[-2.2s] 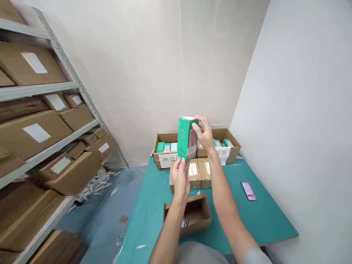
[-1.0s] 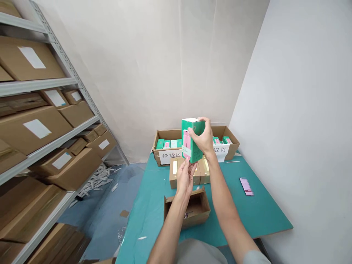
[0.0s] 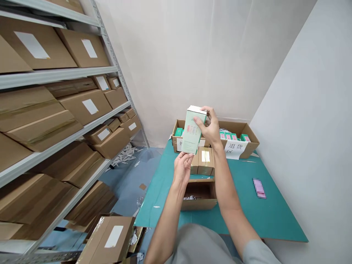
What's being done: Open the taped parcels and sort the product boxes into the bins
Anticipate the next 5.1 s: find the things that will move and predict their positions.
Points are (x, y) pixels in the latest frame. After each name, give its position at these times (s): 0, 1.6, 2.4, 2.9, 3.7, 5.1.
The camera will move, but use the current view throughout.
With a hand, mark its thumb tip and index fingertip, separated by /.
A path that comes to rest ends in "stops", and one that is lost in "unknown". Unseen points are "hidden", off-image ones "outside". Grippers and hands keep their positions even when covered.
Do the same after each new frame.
green and pink product box: (193, 131) (191, 128) (186, 143) (200, 136) (196, 151) (236, 148)
left hand: (192, 153)/(188, 148) (181, 143)/(183, 144) unknown

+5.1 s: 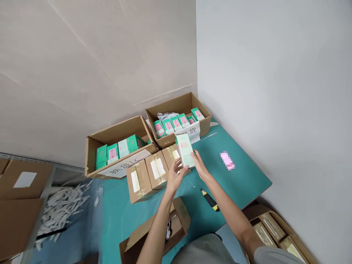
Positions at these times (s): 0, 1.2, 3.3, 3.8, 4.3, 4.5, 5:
green and pink product box: (185, 150) (188, 116) hidden hidden (192, 117) stops
open carton with paper filler: (159, 236) (159, 236) outside hidden hidden hidden hidden
left hand: (189, 165)/(183, 158) (190, 124)/(192, 126) outside unknown
right hand: (190, 153)/(189, 149) (191, 122)/(189, 122) outside outside outside outside/(183, 260) (179, 191)/(186, 174)

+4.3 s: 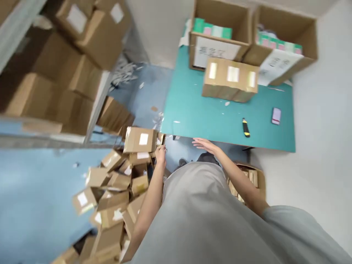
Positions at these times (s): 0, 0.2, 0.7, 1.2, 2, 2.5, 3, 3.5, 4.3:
taped brown parcel with white labels: (249, 82) (249, 82) (249, 82) (249, 80) (246, 81) (256, 106) (209, 117) (209, 119) (214, 116)
left hand: (167, 143)/(166, 146) (191, 127)/(190, 129) (239, 113)/(238, 113) (239, 114)/(236, 113) (231, 106)/(229, 105) (202, 106)/(201, 107) (198, 124)/(197, 117) (198, 126)/(196, 121) (195, 119)/(196, 121)
right hand: (195, 140)/(192, 140) (221, 136)/(216, 134) (239, 97)/(246, 93) (241, 90)/(248, 91) (237, 88)/(250, 87) (249, 120)/(266, 113) (220, 132)/(218, 115) (216, 131)/(219, 125) (233, 118)/(226, 123)

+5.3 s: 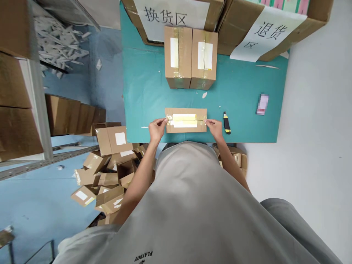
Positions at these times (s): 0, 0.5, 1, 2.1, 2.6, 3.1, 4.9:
taped brown parcel with white labels: (186, 120) (186, 122) (187, 117) (187, 119) (186, 123) (186, 124) (198, 123)
left hand: (167, 119)/(167, 120) (172, 132)/(170, 124) (169, 122)/(170, 122) (167, 119)/(166, 123) (166, 122)/(166, 124) (171, 136)/(170, 128) (203, 137)/(197, 125)
right hand: (203, 120)/(203, 121) (198, 131)/(200, 126) (200, 121)/(202, 127) (206, 118)/(206, 121) (204, 121)/(205, 124) (198, 134)/(200, 128) (214, 121)/(212, 123)

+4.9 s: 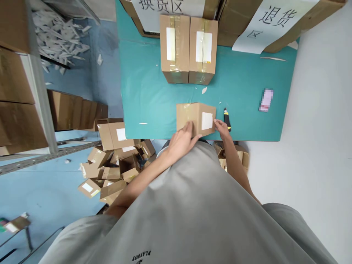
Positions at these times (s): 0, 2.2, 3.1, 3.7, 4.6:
taped brown parcel with white labels: (196, 120) (181, 119) (184, 116) stops
taped brown parcel with white labels: (203, 50) (203, 50) (203, 50) (212, 53) (222, 49)
taped brown parcel with white labels: (175, 48) (175, 48) (175, 48) (184, 51) (196, 48)
left hand: (200, 134)/(194, 121) (160, 101)/(161, 105) (165, 85)/(155, 76) (175, 75)/(173, 72) (168, 108)/(155, 97)
right hand: (213, 117)/(211, 120) (202, 104)/(199, 116) (202, 82)/(217, 80) (209, 74)/(218, 74) (220, 119)/(224, 116)

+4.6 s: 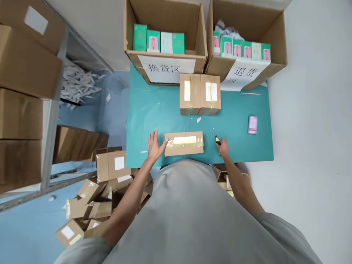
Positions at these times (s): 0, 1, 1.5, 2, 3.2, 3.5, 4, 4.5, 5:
taped brown parcel with white labels: (184, 144) (182, 143) (183, 143) (184, 142) (174, 143) (171, 143) (191, 142) stops
yellow and black utility knife: (218, 142) (183, 144) (182, 145) (189, 141) (206, 144) (199, 146) (213, 139) (213, 145) (184, 151)
left hand: (169, 139)/(157, 129) (172, 150)/(171, 140) (172, 149)/(173, 139) (172, 148)/(173, 138) (155, 144)/(152, 139) (152, 145)/(150, 140) unknown
right hand: (216, 143)/(219, 140) (178, 146)/(177, 142) (174, 147)/(176, 144) (177, 144)/(176, 143) (200, 139)/(201, 142) (190, 142)/(193, 143) (204, 138)/(206, 139) (202, 145)/(203, 141) (180, 154)/(181, 155)

